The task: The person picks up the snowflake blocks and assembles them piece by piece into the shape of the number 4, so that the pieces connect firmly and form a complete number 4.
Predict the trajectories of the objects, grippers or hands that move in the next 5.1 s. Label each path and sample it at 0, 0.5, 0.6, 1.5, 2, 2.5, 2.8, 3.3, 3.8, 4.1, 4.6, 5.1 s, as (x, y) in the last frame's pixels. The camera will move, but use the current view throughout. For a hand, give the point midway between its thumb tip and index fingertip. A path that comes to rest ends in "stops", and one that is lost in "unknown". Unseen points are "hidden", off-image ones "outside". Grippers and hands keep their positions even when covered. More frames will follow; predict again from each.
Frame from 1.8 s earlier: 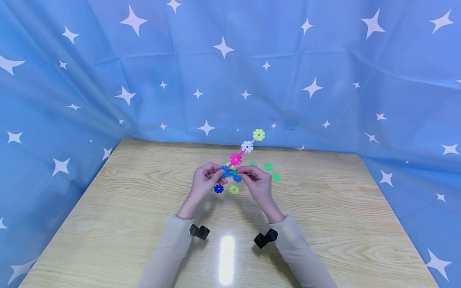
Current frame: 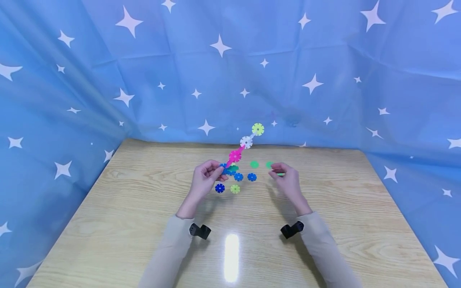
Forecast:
green snowflake block: (279, 174) (279, 174) (279, 174) (276, 175) (275, 175) (274, 174) (274, 174) (274, 176) (270, 174) (257, 174) (242, 171) (239, 172)
right hand: (276, 170) (287, 177) (285, 176) (288, 176) (287, 175) (282, 174) (280, 175) (283, 173) (279, 172) (267, 173) (252, 171) (249, 172)

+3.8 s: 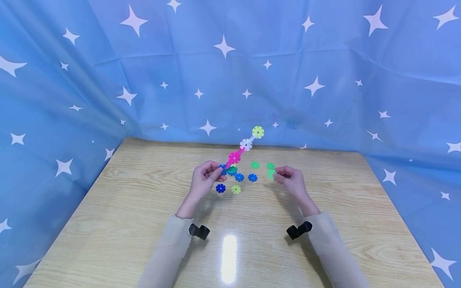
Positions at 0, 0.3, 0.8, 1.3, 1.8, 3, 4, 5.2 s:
multicolored snowflake block assembly: (235, 158) (235, 159) (236, 160) (236, 161) (238, 162) (231, 156) (217, 152) (215, 151)
dark green snowflake block: (233, 170) (233, 171) (233, 171) (234, 172) (233, 173) (225, 168) (213, 164) (211, 163)
green snowflake block: (272, 174) (259, 174) (246, 171) (243, 172) (241, 173) (235, 166) (223, 163) (221, 162)
left hand: (228, 170) (229, 170) (228, 171) (229, 172) (231, 173) (240, 170) (226, 166) (224, 166)
right hand: (280, 173) (269, 174) (254, 171) (252, 172) (251, 173) (246, 165) (270, 162) (275, 168)

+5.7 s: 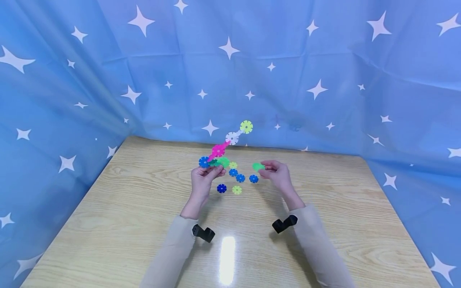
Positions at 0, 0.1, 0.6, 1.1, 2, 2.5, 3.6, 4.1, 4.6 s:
dark green snowflake block: (213, 163) (213, 163) (215, 164) (216, 165) (216, 164) (219, 166) (220, 166) (221, 166) (223, 168)
green snowflake block: (259, 167) (256, 167) (241, 165) (236, 165) (236, 162) (239, 162) (240, 162) stops
left hand: (227, 166) (227, 166) (228, 165) (229, 166) (230, 165) (233, 167) (235, 167) (238, 166) (240, 166)
right hand: (266, 167) (263, 166) (248, 165) (245, 165) (244, 160) (245, 161) (246, 163) (250, 162) (251, 164)

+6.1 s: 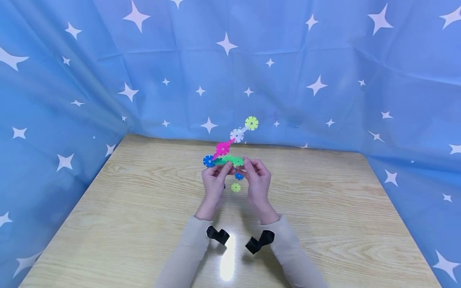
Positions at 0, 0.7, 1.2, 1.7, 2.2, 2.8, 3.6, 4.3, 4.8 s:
multicolored snowflake block assembly: (223, 149) (229, 154) (231, 159) (222, 149) (216, 145) stops
dark green snowflake block: (218, 162) (222, 165) (224, 172) (216, 161) (210, 157) stops
green snowflake block: (228, 160) (231, 164) (232, 171) (226, 161) (220, 156) stops
green snowflake block: (238, 162) (240, 169) (241, 171) (235, 163) (229, 159) stops
green snowflake block: hidden (256, 164) (256, 164) (256, 164) (256, 164) (256, 163) (250, 162) (241, 162) (238, 162)
left hand: (238, 163) (239, 169) (241, 171) (234, 164) (228, 161) stops
right hand: (250, 160) (252, 172) (252, 175) (255, 167) (257, 175) (262, 162) (258, 160) (250, 161) (247, 162)

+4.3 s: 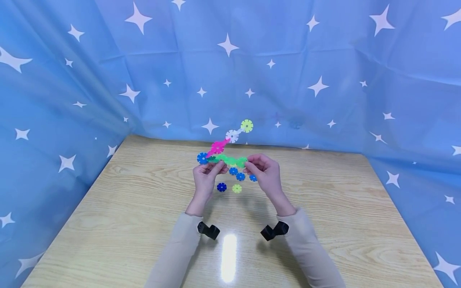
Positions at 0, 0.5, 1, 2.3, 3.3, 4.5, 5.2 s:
green snowflake block: (242, 162) (239, 163) (235, 161) stops
yellow snowflake block: (237, 189) (237, 189) (237, 189) (238, 189) (246, 162) stops
right hand: (252, 162) (249, 163) (249, 170) (244, 191) (255, 159) stops

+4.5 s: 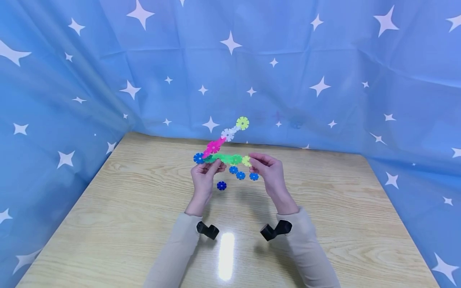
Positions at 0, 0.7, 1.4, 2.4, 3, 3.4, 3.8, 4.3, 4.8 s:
multicolored snowflake block assembly: (214, 147) (214, 148) (206, 150) (203, 151) (198, 149) stops
dark green snowflake block: (208, 159) (209, 161) (202, 162) (200, 164) (195, 162) stops
green snowflake block: (218, 158) (218, 160) (211, 161) (209, 162) (204, 160) stops
green snowflake block: (227, 159) (227, 161) (221, 162) (219, 161) (214, 159) stops
green snowflake block: (236, 160) (237, 162) (231, 161) (228, 158) (224, 156) stops
yellow snowflake block: (246, 161) (245, 163) (241, 162) (236, 160) (233, 159) stops
left hand: (226, 160) (229, 163) (236, 163) (234, 160) (228, 159) stops
right hand: (255, 157) (253, 158) (248, 160) (246, 156) (252, 159) (243, 155) (240, 159) (238, 161) (244, 159)

